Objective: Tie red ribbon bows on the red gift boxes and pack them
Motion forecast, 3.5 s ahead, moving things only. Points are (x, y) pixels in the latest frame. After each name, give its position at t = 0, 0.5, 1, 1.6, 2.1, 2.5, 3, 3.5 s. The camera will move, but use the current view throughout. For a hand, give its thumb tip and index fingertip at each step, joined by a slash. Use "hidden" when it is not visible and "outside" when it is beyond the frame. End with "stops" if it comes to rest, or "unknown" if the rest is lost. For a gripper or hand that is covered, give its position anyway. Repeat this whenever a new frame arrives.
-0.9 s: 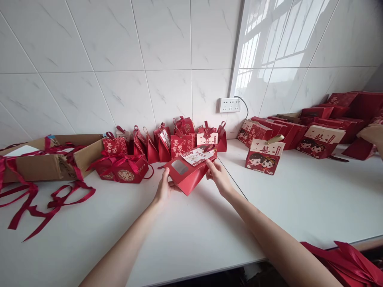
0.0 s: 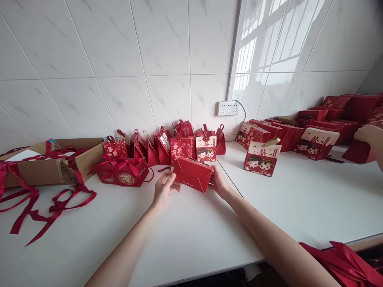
red gift box with white flap and red loop handle: (193, 174) (193, 163) (192, 170) (197, 166) (198, 175) (198, 175) (195, 173) (189, 178)
left hand: (177, 173)/(174, 176) (175, 180)/(172, 163) (183, 187)/(165, 163) (177, 179)/(172, 171) (186, 190)/(174, 169) (186, 190)/(174, 169) (187, 189)/(171, 167) (165, 168)/(173, 178)
right hand: (210, 166)/(204, 172) (213, 162)/(207, 161) (210, 167)/(208, 165) (213, 162)/(209, 160) (213, 169)/(210, 165) (212, 170)/(207, 161) (211, 170)/(210, 167) (201, 168)/(206, 181)

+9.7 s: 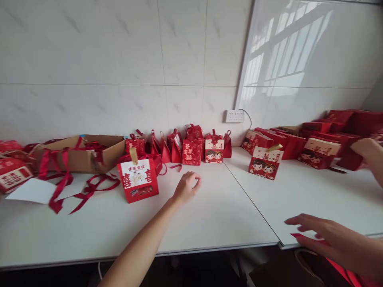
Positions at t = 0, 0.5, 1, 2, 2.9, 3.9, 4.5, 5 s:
red gift box with white flap and gold loop handle: (138, 179) (140, 180) (195, 178) (199, 188) stops
left hand: (201, 181)/(200, 183) (131, 164)/(121, 159) (192, 164)/(186, 165) (197, 168)/(198, 170) (196, 167)/(197, 170) (200, 163)/(200, 167) (201, 172)/(198, 167) (200, 171)/(199, 171)
right hand: (299, 227)/(286, 222) (219, 221)/(213, 220) (203, 163)/(200, 162) (205, 169)/(201, 168) (206, 169)/(203, 171) stops

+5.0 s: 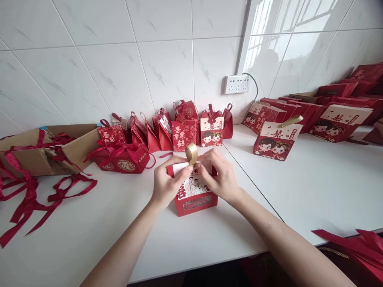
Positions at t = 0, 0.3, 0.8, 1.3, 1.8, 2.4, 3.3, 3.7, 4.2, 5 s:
right hand: (199, 165)/(197, 166) (199, 165)/(197, 166) (198, 165)/(195, 159) (202, 164)/(199, 168) (201, 161)/(200, 166) (202, 168)/(198, 165) (201, 165)/(202, 170) (199, 159)/(198, 167) (197, 162)/(203, 171) (202, 164)/(202, 169)

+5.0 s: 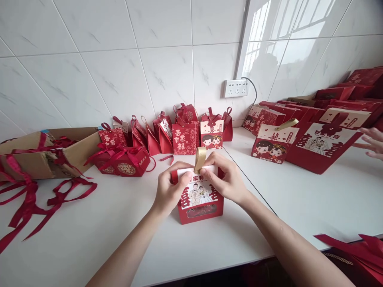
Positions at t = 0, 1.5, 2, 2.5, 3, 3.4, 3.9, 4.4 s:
red gift box with white flap and gold loop handle: (199, 195) (197, 166) (196, 162) (209, 178) (200, 183) (201, 183) (199, 183) (193, 177)
left hand: (192, 172)/(194, 170) (188, 176)/(176, 150) (175, 158)/(182, 158) (177, 174)/(193, 170) (195, 179)/(193, 174) (195, 179)/(194, 174) (195, 179)/(195, 172) (188, 171)/(185, 167)
right hand: (202, 168)/(203, 173) (207, 164)/(211, 166) (221, 148)/(221, 154) (221, 152)/(221, 153) (215, 164)/(202, 157) (214, 165)/(199, 158) (212, 162)/(214, 144) (204, 166)/(207, 147)

